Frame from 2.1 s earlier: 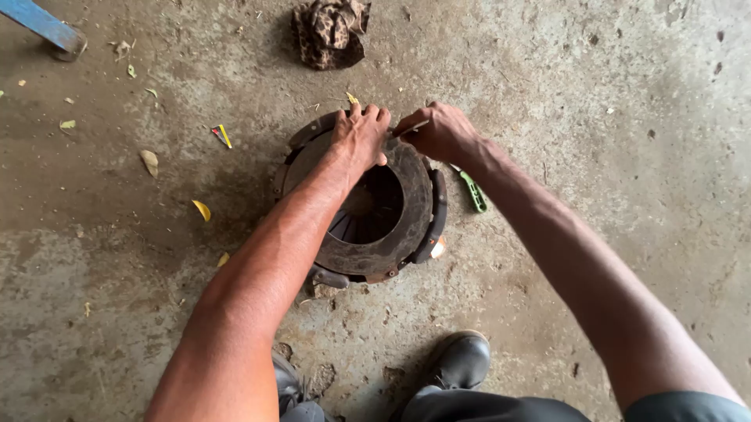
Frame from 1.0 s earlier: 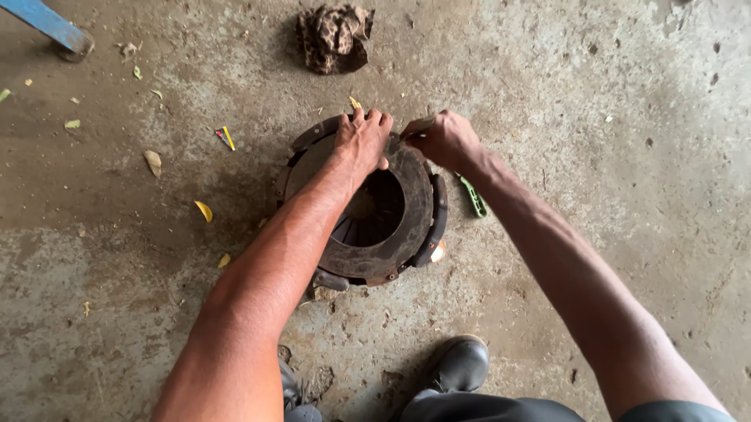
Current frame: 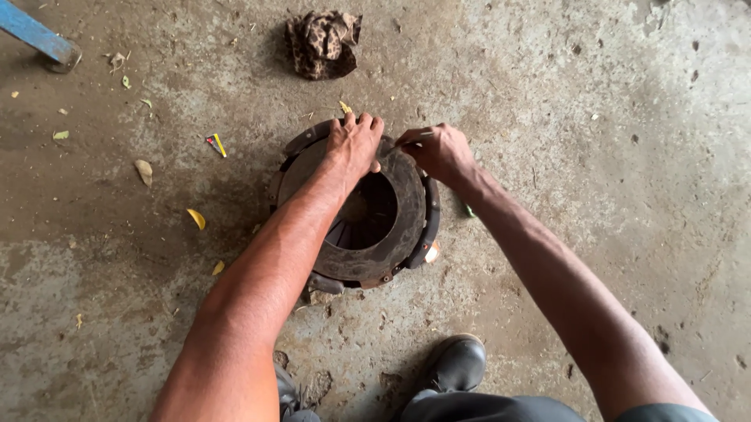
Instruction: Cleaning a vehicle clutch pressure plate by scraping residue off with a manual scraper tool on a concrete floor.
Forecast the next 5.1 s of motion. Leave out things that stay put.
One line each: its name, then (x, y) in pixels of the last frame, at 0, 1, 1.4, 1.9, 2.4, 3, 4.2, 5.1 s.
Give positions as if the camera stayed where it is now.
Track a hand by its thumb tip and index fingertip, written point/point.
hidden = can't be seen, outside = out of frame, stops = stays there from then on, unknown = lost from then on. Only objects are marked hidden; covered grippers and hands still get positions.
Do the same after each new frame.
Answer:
flat metal scraper blade: (418, 137) (414, 137) (426, 144) (427, 154) (425, 140) (434, 144) (420, 131) (436, 144)
right hand: (400, 144)/(396, 144) (402, 140)/(400, 144) (411, 156)/(408, 157) (417, 160)/(412, 161) (415, 152)/(419, 154) (422, 156)/(422, 156) (419, 141)/(420, 148) (423, 151)/(419, 149)

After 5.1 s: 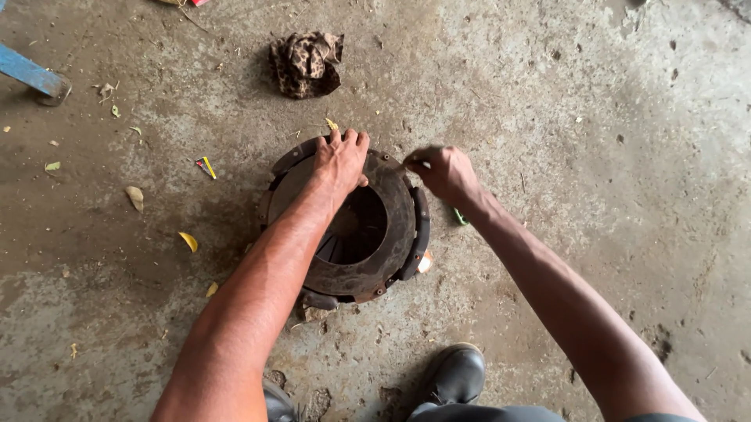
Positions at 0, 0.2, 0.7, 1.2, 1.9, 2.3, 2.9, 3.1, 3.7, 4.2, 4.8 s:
flat metal scraper blade: (420, 158) (423, 157) (430, 164) (443, 195) (439, 200) (443, 188) (440, 185) (445, 185) (445, 187) stops
left hand: (365, 186)/(362, 131) (365, 185)/(361, 131) (367, 183)/(363, 130) (367, 181)/(371, 132) (366, 182)/(371, 135) (386, 189)/(407, 143) (390, 183)/(407, 166) stops
right hand: (408, 165)/(404, 164) (409, 164)/(405, 159) (416, 175)/(415, 175) (434, 187)/(427, 190) (439, 192)/(424, 191) (429, 187)/(429, 188) (430, 191)/(429, 187) (434, 192)/(433, 191) (434, 193)/(435, 190) (436, 192)/(433, 196) (438, 194)/(438, 197)

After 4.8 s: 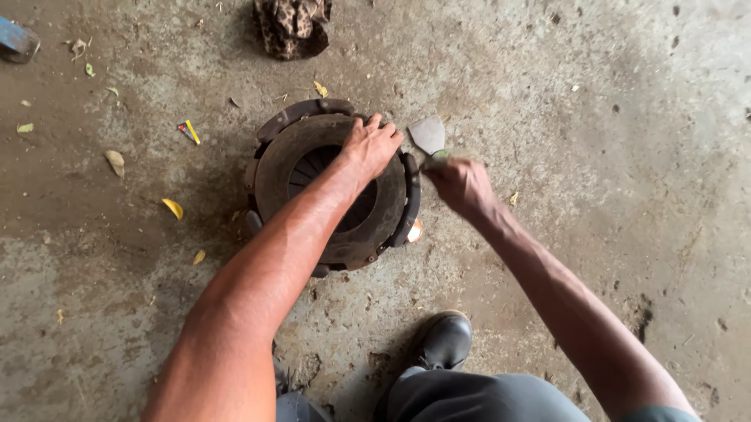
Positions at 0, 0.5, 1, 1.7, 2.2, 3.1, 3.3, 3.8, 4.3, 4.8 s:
flat metal scraper blade: (434, 164) (429, 170) (429, 168) (440, 188) (438, 190) (426, 172) (432, 178) (432, 164) (467, 176) (453, 211)
left hand: (379, 155)/(397, 135) (376, 156)/(397, 135) (374, 151)/(392, 130) (372, 145)/(391, 127) (374, 153)/(394, 135) (380, 153)/(394, 136) (381, 151)/(394, 135) (380, 153)/(398, 134) (367, 160)/(390, 136) (346, 152)/(337, 95)
right hand: (424, 167)/(424, 170) (419, 178)/(420, 175) (418, 180)/(418, 173) (413, 172)/(407, 160) (421, 168)/(414, 163) (420, 167)/(414, 161) (425, 174)/(417, 164) (419, 157)/(419, 160) (438, 175)/(439, 174) (435, 192)/(429, 184)

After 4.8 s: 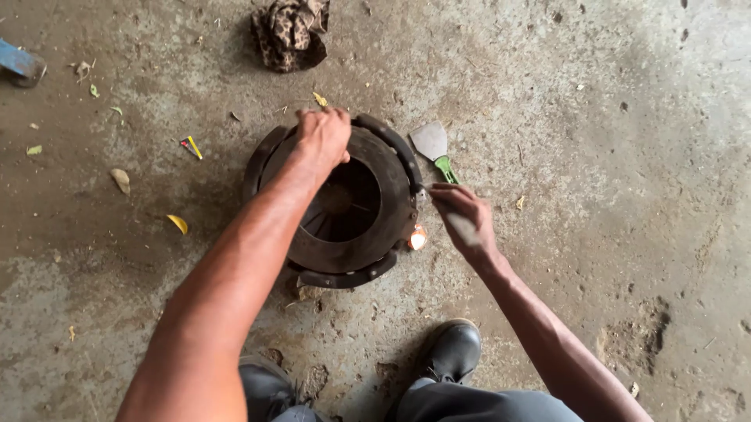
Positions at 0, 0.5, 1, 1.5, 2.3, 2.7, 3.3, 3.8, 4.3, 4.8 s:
flat metal scraper blade: (454, 218) (434, 206) (433, 200) (436, 181) (441, 188) (444, 194) (432, 209) (431, 215) (440, 203) (442, 191)
left hand: (346, 162)/(336, 106) (383, 148)/(386, 129) (378, 140)/(386, 126) (378, 145)/(385, 128) (380, 137)/(388, 130) stops
right hand: (436, 200)/(429, 192) (420, 190)/(409, 175) (418, 184)/(407, 171) (418, 171)/(406, 156) (424, 176)/(413, 163) (432, 184)/(418, 167) (423, 189)/(408, 176) (420, 195)/(406, 183) (425, 189)/(415, 176) (425, 178)/(419, 166)

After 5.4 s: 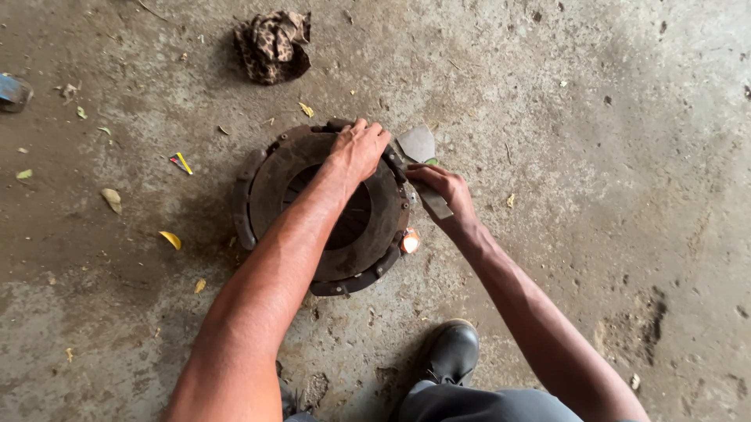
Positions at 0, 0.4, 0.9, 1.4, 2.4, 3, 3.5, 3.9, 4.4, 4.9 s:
flat metal scraper blade: (429, 195) (433, 192) (436, 207) (419, 197) (447, 205) (448, 199) (453, 184) (445, 185) (441, 186) (448, 188)
left hand: (370, 149)/(381, 139) (373, 150)/(384, 141) (372, 152)/(385, 139) (376, 147)/(388, 131) (372, 161)/(387, 138) (358, 156)/(381, 126) (312, 168)/(296, 110) (326, 141)/(318, 115) (358, 136)/(365, 109) (358, 138)/(363, 126)
right hand: (416, 187)/(403, 172) (417, 182)/(403, 168) (416, 189)/(407, 178) (405, 186)/(392, 171) (429, 206)/(425, 196) (422, 195)/(420, 186) (428, 180)/(425, 171) (429, 173)/(425, 165) (420, 172)/(423, 158) (429, 172)/(430, 159)

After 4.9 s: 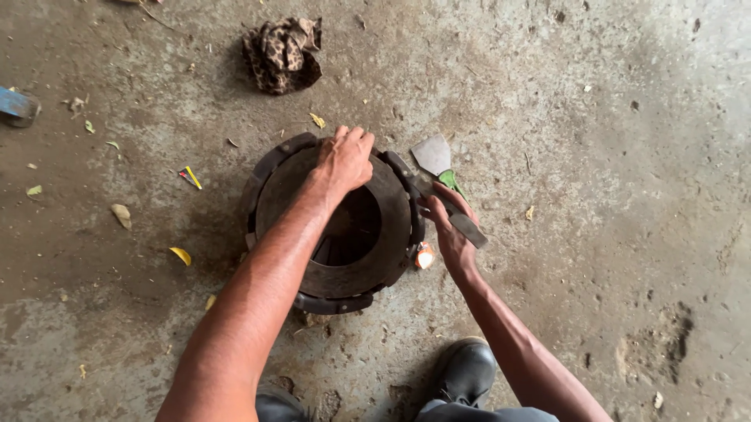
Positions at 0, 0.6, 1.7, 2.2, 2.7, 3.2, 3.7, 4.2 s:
flat metal scraper blade: (453, 213) (454, 210) (436, 187) (429, 174) (422, 184) (424, 169) (444, 171) (454, 259)
left hand: (361, 159)/(366, 145) (367, 165)/(367, 145) (363, 159)/(364, 145) (360, 153)/(363, 142) (365, 158)/(366, 141) (360, 151)/(363, 142) (369, 160)/(368, 139) (400, 182)/(421, 170)
right hand: (433, 198)/(434, 183) (431, 196)/(433, 180) (413, 177)/(415, 163) (406, 166)/(407, 152) (400, 176)/(406, 163) (402, 160)/(403, 147) (419, 156)/(419, 145) (428, 240)/(433, 225)

